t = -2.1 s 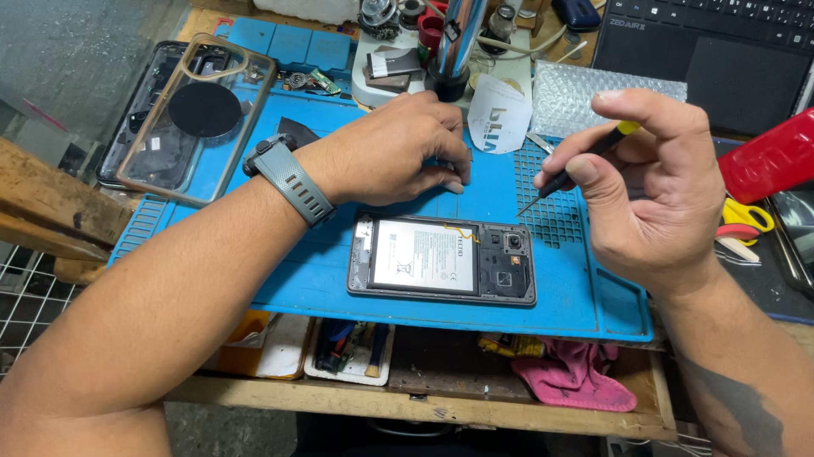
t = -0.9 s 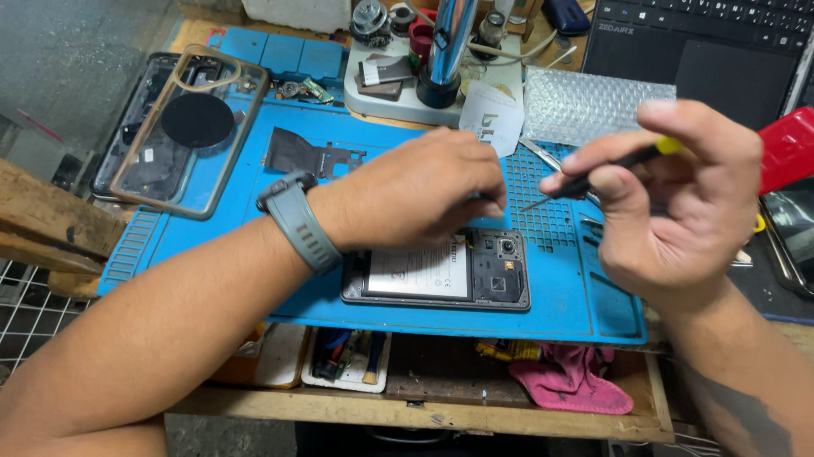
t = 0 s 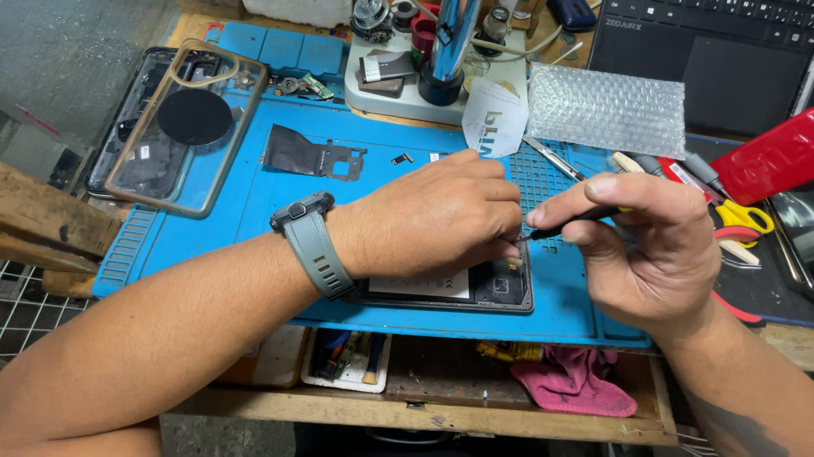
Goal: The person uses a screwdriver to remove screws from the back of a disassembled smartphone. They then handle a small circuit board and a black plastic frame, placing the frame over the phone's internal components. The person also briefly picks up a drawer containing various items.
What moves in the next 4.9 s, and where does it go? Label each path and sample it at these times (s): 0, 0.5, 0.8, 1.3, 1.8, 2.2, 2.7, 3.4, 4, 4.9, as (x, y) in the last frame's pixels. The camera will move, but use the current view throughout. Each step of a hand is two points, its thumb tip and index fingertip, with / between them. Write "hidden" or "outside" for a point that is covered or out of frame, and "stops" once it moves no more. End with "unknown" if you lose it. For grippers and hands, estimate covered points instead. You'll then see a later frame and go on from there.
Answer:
black precision screwdriver with yellow cap: (572, 221) (530, 241) (525, 245) (544, 237) (553, 228) (556, 222) (566, 222) (574, 228) (608, 222) (625, 274)
left hand: (515, 267)/(503, 241) (492, 312)/(506, 256) (491, 313)/(505, 259) (486, 309)/(502, 254) (446, 144)/(450, 144) (456, 170)/(462, 161) (468, 223)/(477, 215) (485, 275)/(500, 264) (502, 279)/(501, 263) (533, 303)/(513, 273)
right hand: (568, 228)/(607, 185) (541, 237)/(567, 212) (533, 244)/(559, 219) (534, 253)/(558, 210) (525, 239)/(563, 194) (529, 230)/(557, 172) (540, 233)/(576, 175) (557, 237)/(598, 181) (591, 221)/(665, 169) (612, 287)/(692, 240)

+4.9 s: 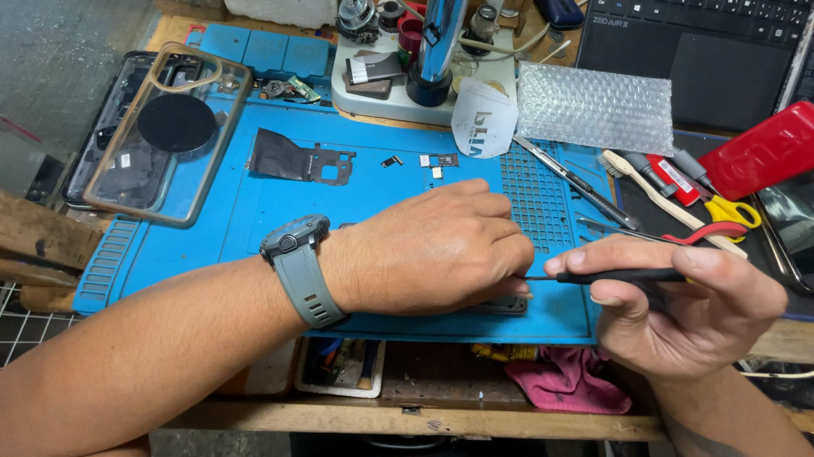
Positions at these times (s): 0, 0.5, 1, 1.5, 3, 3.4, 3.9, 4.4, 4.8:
black precision screwdriver with yellow cap: (613, 275) (582, 304) (559, 301) (563, 293) (632, 249) (624, 261) (620, 266) (610, 271) (582, 291)
left hand: (522, 305)/(502, 275) (524, 331)/(531, 294) (484, 361)/(537, 303) (472, 221)/(502, 182) (496, 228)/(464, 203) (523, 294)/(498, 259) (527, 305)/(502, 263) (527, 306)/(499, 268) (512, 341)/(500, 290)
right hand: (601, 288)/(679, 241) (566, 308)/(611, 288) (558, 307)/(595, 275) (583, 310)/(593, 276) (630, 249)/(701, 218) (619, 269)/(696, 234) (613, 269)/(683, 237) (610, 279)/(669, 245) (573, 289)/(631, 261)

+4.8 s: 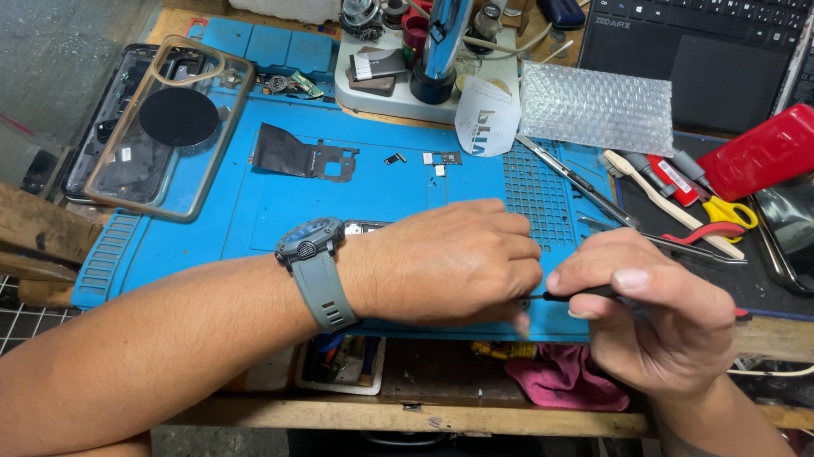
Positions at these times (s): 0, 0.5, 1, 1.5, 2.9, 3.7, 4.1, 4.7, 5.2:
black precision screwdriver with yellow cap: (585, 294) (553, 299) (551, 299) (553, 305) (610, 262) (554, 116) (585, 179) (620, 194) (620, 278)
left hand: (514, 344)/(502, 292) (485, 381)/(528, 301) (484, 383)/(525, 303) (486, 294)/(484, 231) (431, 161)/(423, 152) (439, 184)/(423, 169) (475, 191)/(451, 173) (511, 245)/(485, 216) (518, 313)/(482, 287)
right hand: (576, 293)/(635, 265) (552, 300)/(591, 278) (541, 304)/(585, 275) (559, 315)/(584, 279) (595, 270)/(648, 201) (521, 119)/(571, 44) (556, 186)/(631, 123) (594, 210)/(683, 157) (604, 286)/(694, 236)

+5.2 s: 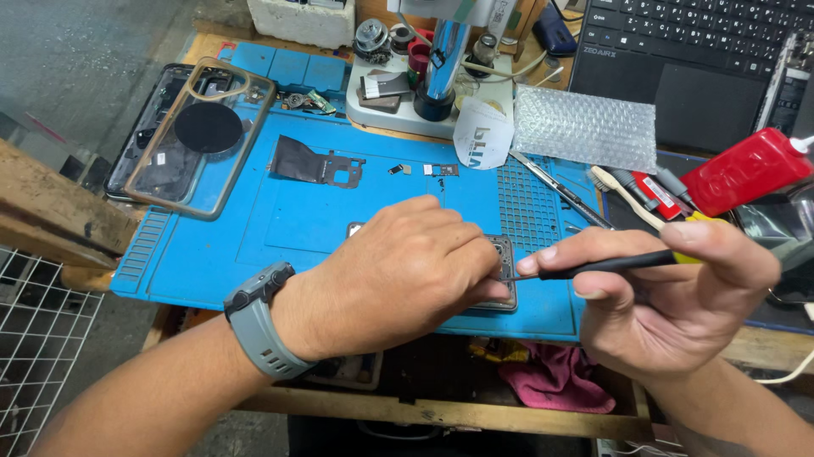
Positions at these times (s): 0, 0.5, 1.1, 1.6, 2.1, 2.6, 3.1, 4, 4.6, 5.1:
black precision screwdriver with yellow cap: (598, 267) (546, 285) (520, 295) (494, 296) (506, 275) (495, 291) (523, 295) (568, 301) (562, 265) (517, 242)
opened smartphone with exposed battery: (430, 268) (430, 268) (430, 268) (430, 268) (430, 268) (430, 268) (420, 272) (472, 195) (468, 284) (419, 266)
left hand: (507, 300)/(475, 277) (479, 305)/(454, 289) (470, 347)/(477, 296) (461, 362)/(475, 297) (410, 317)/(410, 232) (407, 321)/(416, 232) (398, 322)/(414, 228) (518, 240)/(481, 193) (476, 360)/(502, 207) (461, 343)/(456, 228)
right hand: (585, 275)/(660, 227) (534, 302)/(586, 263) (510, 301)/(547, 272) (488, 302)/(513, 276) (490, 295)/(527, 252) (498, 302)/(500, 270) outside/(562, 430) (532, 317)/(529, 249) (519, 296)/(497, 282) (487, 262)/(466, 251)

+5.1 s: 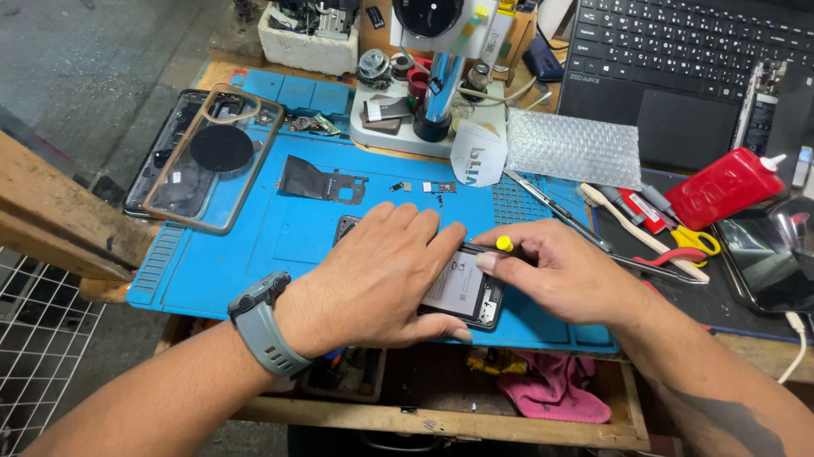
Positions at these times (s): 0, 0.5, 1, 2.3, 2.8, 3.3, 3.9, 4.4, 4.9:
black precision screwdriver with yellow cap: (511, 249) (541, 151) (512, 149) (524, 164) (529, 180) (513, 191) (497, 229) (480, 236) (490, 208)
opened smartphone with exposed battery: (422, 270) (404, 272) (397, 267) stops
left hand: (462, 339)/(455, 234) (450, 328)/(438, 240) (434, 204)/(446, 170) (443, 178)/(434, 171) (469, 225)/(462, 212) (470, 236)/(453, 216) (454, 295)/(465, 248) (449, 294)/(473, 244) (433, 184)/(420, 178)
right hand: (484, 267)/(465, 259) (535, 159)/(512, 156) (517, 142)/(511, 139) (528, 154)/(531, 141) (533, 177)/(558, 136) (512, 193)/(529, 150) (501, 227)/(501, 197) (487, 235)/(489, 206) (483, 222)/(488, 177)

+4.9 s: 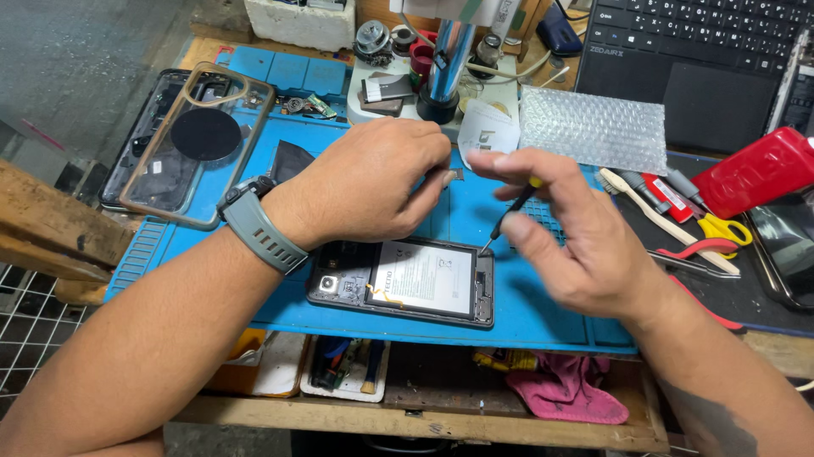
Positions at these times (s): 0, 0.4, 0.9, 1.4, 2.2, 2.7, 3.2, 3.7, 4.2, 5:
black precision screwdriver with yellow cap: (513, 213) (531, 220) (514, 221) (552, 184) (591, 177) (575, 188) (565, 190) (541, 209) (504, 243) (530, 221)
left hand: (445, 181)/(431, 174) (405, 152)/(418, 146) (436, 188)/(449, 178) (450, 194)/(445, 184) (497, 214)/(490, 198) (504, 244)/(489, 221) (504, 249)/(492, 224) (505, 270)/(497, 243) (471, 294)/(485, 253) (418, 148)/(421, 128)
right hand: (504, 229)/(511, 177) (499, 241)/(511, 187) (505, 230)/(504, 189) (558, 171)/(571, 121) (588, 164)/(637, 129) (574, 186)/(619, 142) (562, 191)/(602, 140) (534, 214)/(558, 171) (519, 228)/(531, 202) (524, 221)/(538, 180)

